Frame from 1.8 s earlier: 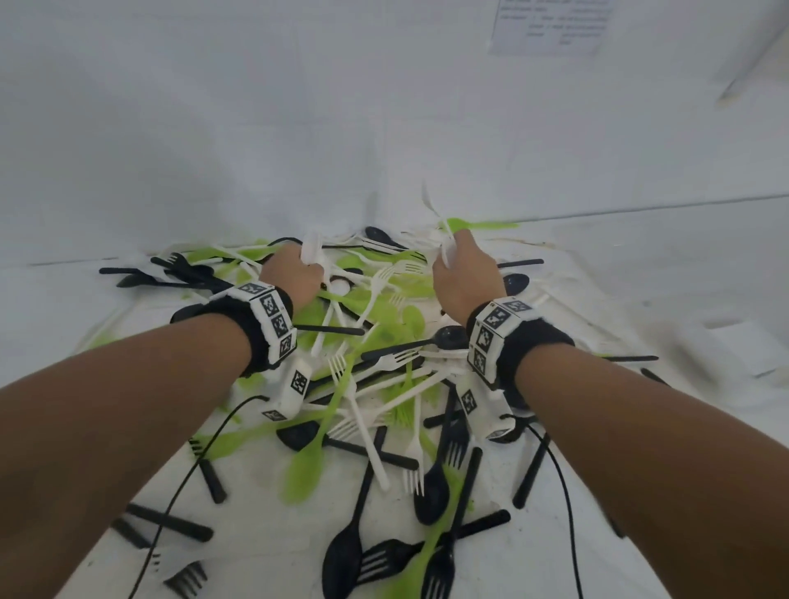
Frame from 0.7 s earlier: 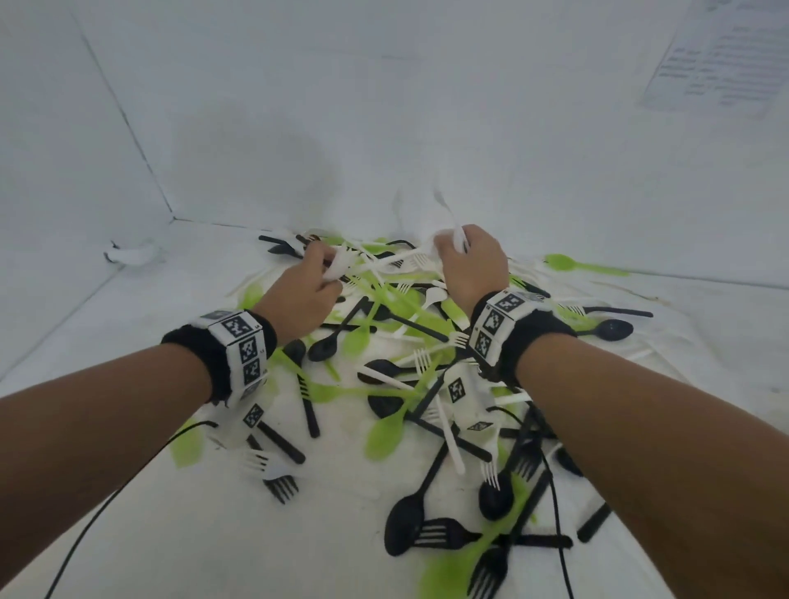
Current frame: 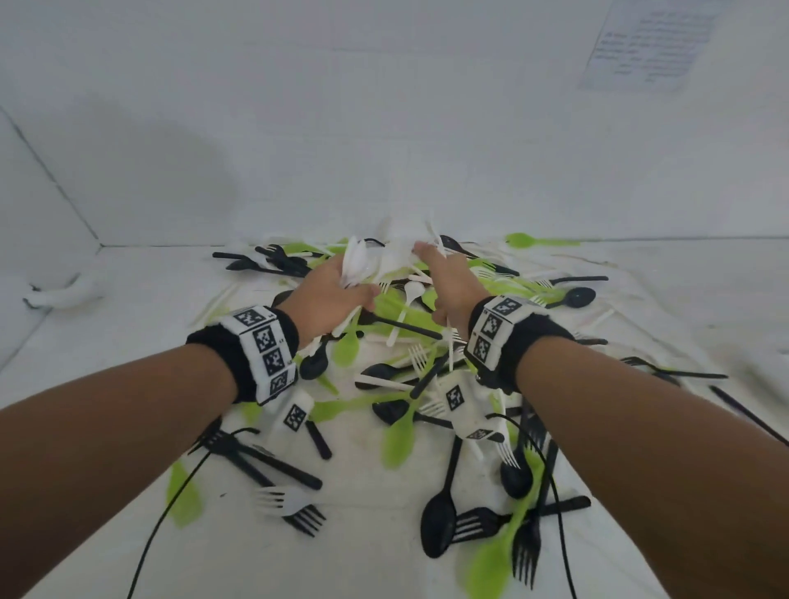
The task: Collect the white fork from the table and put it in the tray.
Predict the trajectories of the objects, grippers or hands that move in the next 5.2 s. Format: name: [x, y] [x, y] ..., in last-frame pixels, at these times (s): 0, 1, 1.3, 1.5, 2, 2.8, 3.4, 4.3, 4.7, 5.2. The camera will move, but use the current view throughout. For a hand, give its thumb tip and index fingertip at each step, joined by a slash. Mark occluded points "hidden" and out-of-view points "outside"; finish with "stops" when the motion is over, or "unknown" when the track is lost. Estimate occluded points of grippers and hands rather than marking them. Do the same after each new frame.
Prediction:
bunch of white plastic spoons: [438, 247] [406, 286] [410, 283] [401, 279] [381, 258] [312, 249] [295, 253] [294, 254] [294, 255] [276, 260]
small bunch of white plastic spoons: [355, 262] [333, 271] [314, 272] [322, 275] [304, 272] [244, 255] [235, 244] [266, 258] [249, 249] [166, 220]
left hand: [379, 285]/[375, 281] [342, 292]/[325, 311] [320, 286]/[315, 314] [323, 293]/[317, 309] [309, 290]/[306, 299] [229, 271]/[227, 274] [223, 255]/[216, 263] [262, 274]/[253, 269] [236, 272]/[214, 252] [190, 238]/[187, 232]
right hand: [420, 241]/[431, 258] [404, 310]/[415, 314] [405, 313]/[414, 313] [405, 303]/[415, 309] [382, 284]/[391, 280] [321, 265]/[324, 280] [297, 267]/[306, 273] [297, 273]/[306, 280] [295, 275]/[305, 283] [282, 275]/[293, 283]

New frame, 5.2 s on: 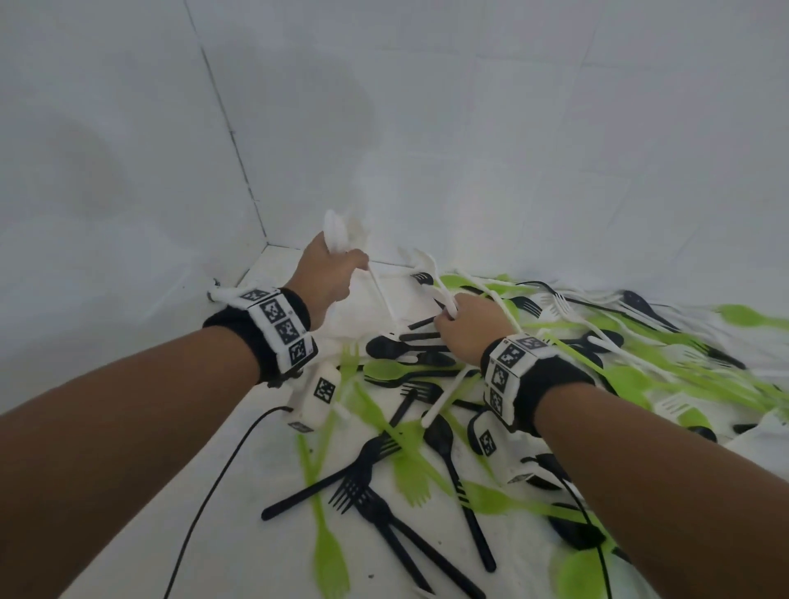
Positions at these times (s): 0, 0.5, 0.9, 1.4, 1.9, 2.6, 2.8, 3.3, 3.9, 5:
bunch of white plastic spoons: [440, 295] [412, 312] [399, 313] [377, 309] [412, 302] [389, 315] [402, 302] [433, 281] [462, 297] [641, 365]
small bunch of white plastic spoons: [343, 237] [326, 263] [304, 277] [295, 313] [355, 325] [364, 317] [373, 316] [372, 301] [369, 278] [589, 310]
left hand: [363, 260]/[358, 251] [342, 282]/[349, 286] [310, 296]/[318, 297] [308, 345]/[286, 336] [356, 349]/[340, 339] [372, 350]/[350, 330] [380, 347]/[356, 336] [376, 337]/[351, 313] [390, 306]/[368, 306] [637, 333]/[615, 338]
right hand: [443, 313]/[454, 324] [406, 335]/[419, 330] [394, 322]/[405, 329] [380, 314]/[395, 321] [404, 321]/[428, 311] [399, 333]/[413, 335] [407, 325]/[425, 329] [430, 310]/[441, 314] [453, 328]/[461, 337] [621, 390]/[608, 358]

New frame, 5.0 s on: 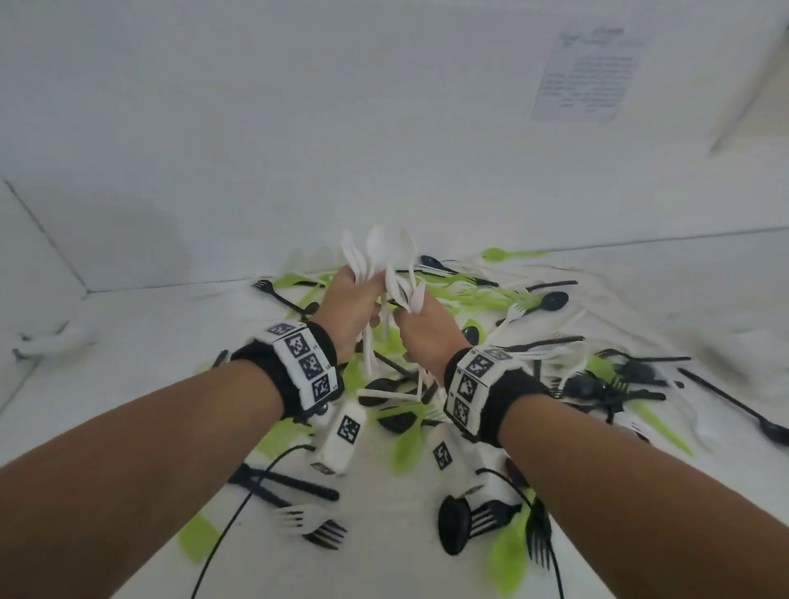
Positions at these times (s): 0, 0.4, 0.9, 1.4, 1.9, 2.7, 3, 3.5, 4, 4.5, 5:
bunch of white plastic spoons: [407, 290] [492, 292] [528, 301] [559, 286] [554, 291] [533, 285] [551, 291] [550, 284] [515, 286] [500, 297] [504, 294]
small bunch of white plastic spoons: [364, 262] [414, 271] [477, 298] [518, 301] [485, 296] [491, 303] [472, 304] [459, 304] hidden hidden hidden
left hand: [393, 268]/[389, 278] [439, 289]/[433, 285] [511, 322]/[506, 320] [543, 337]/[543, 332] [494, 325]/[501, 322] [508, 325]/[507, 331] [491, 321]/[493, 333] [483, 315]/[479, 330] [487, 309]/[494, 297] [492, 308]/[483, 289] [447, 279]/[436, 279]
right hand: [398, 310]/[390, 294] [476, 298]/[463, 304] [507, 312]/[499, 315] [529, 298]/[522, 310] [540, 301]/[534, 310] [520, 285]/[509, 295] [542, 286]/[532, 301] [538, 282]/[531, 296] [504, 287]/[494, 303] [483, 291]/[478, 318] [489, 299]/[483, 312]

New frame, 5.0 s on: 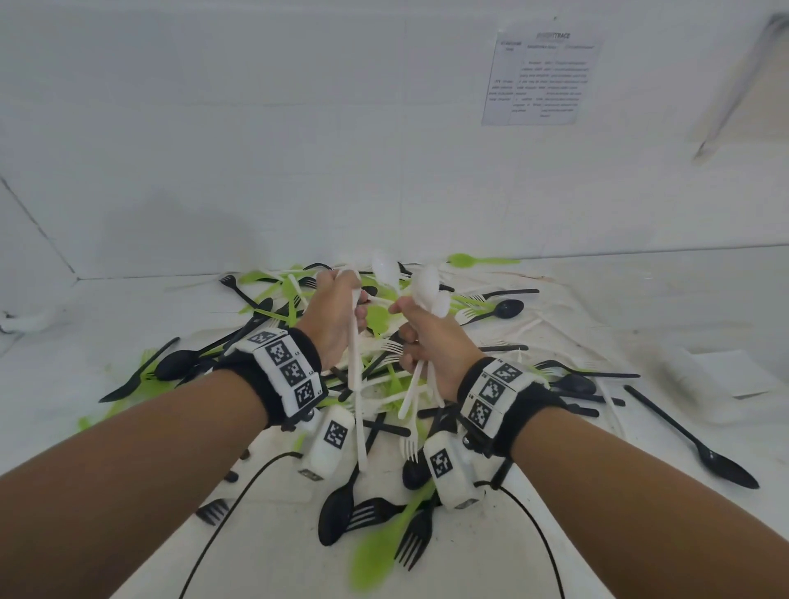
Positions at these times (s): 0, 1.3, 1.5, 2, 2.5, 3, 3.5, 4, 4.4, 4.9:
bunch of white plastic spoons: [419, 296] [393, 302] [404, 294] [415, 297] [369, 317] [363, 319] [369, 291] [544, 307] [683, 316] [726, 318]
left hand: [361, 278]/[357, 279] [386, 286]/[379, 291] [376, 272]/[363, 285] [347, 296]/[350, 286] [350, 298]/[348, 281] [371, 284]/[356, 279] [361, 289]/[371, 271] [520, 313]/[541, 300] [675, 316]/[684, 305] [737, 375]/[703, 299]
right hand: [400, 300]/[394, 312] [384, 310]/[382, 310] [408, 303]/[398, 307] [406, 311]/[419, 306] [389, 314]/[383, 306] [356, 311]/[339, 308] [389, 310]/[393, 333] [566, 317]/[561, 298] [699, 331]/[684, 313] [742, 324]/[730, 326]

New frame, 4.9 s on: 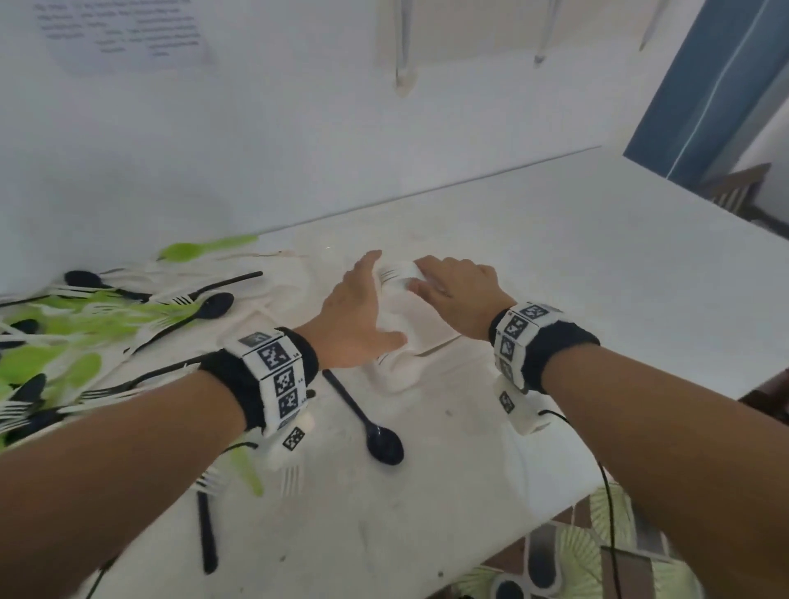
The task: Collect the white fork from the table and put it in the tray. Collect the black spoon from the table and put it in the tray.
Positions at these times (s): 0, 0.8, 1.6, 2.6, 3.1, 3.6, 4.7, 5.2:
bunch of white plastic spoons: [397, 275] [400, 289] [413, 296] [424, 350] [398, 353] [414, 351] hidden hidden
left hand: [406, 337]/[378, 258] [406, 353]/[370, 285] [409, 353]/[381, 294] [400, 345]/[385, 287] [374, 337]/[381, 287] [374, 315]/[357, 275] outside outside
right hand: [410, 279]/[419, 278] [417, 291]/[411, 284] [429, 297]/[419, 290] [436, 351]/[435, 344] [409, 344]/[412, 350] [393, 324]/[397, 321] outside outside

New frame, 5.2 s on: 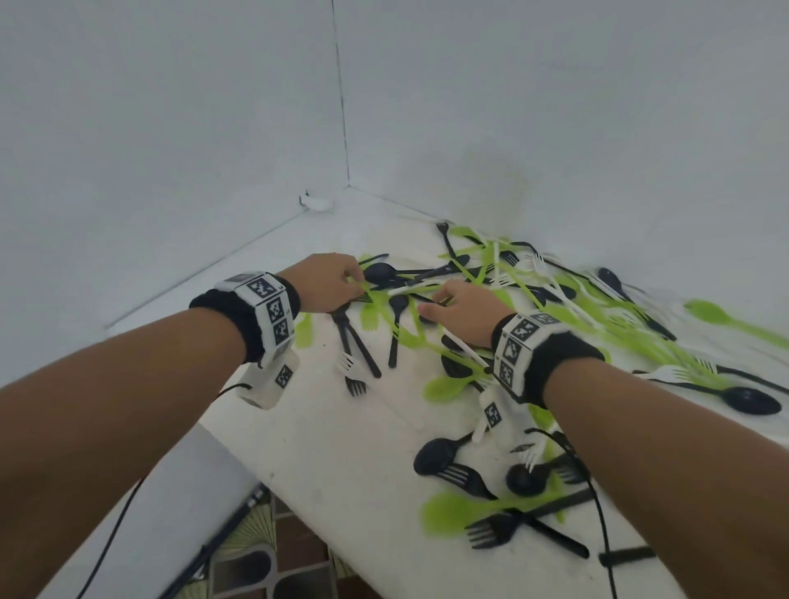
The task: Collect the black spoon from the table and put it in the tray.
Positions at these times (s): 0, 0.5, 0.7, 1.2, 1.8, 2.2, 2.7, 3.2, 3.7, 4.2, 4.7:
white plastic utensil: hidden [323, 253] [330, 264] [343, 247] [338, 237] [398, 233] [477, 272] [468, 220] [447, 226] [448, 212] [460, 227]
white plastic fork: hidden hidden hidden hidden hidden hidden hidden [493, 252] [480, 246] [520, 232] [542, 233]
black plastic fork: hidden [348, 263] [348, 262] [374, 257] [371, 267] [382, 278] hidden hidden hidden hidden hidden
left hand: [361, 285]/[359, 283] [317, 250]/[324, 251] [327, 263]/[345, 254] [342, 257]/[334, 251] [342, 244]/[343, 238] [395, 240]/[395, 247] [473, 284]/[455, 281] [460, 230]/[446, 235] [444, 235]/[435, 242] [443, 223]/[435, 227] [458, 234]/[444, 239]
right hand: [419, 304]/[434, 302] [361, 269]/[358, 255] [339, 270]/[342, 268] [382, 282]/[384, 281] [392, 268]/[401, 269] [457, 268]/[478, 262] [512, 288]/[522, 279] [493, 257]/[496, 248] [494, 264]/[495, 262] [515, 230]/[516, 233] [543, 249]/[546, 237]

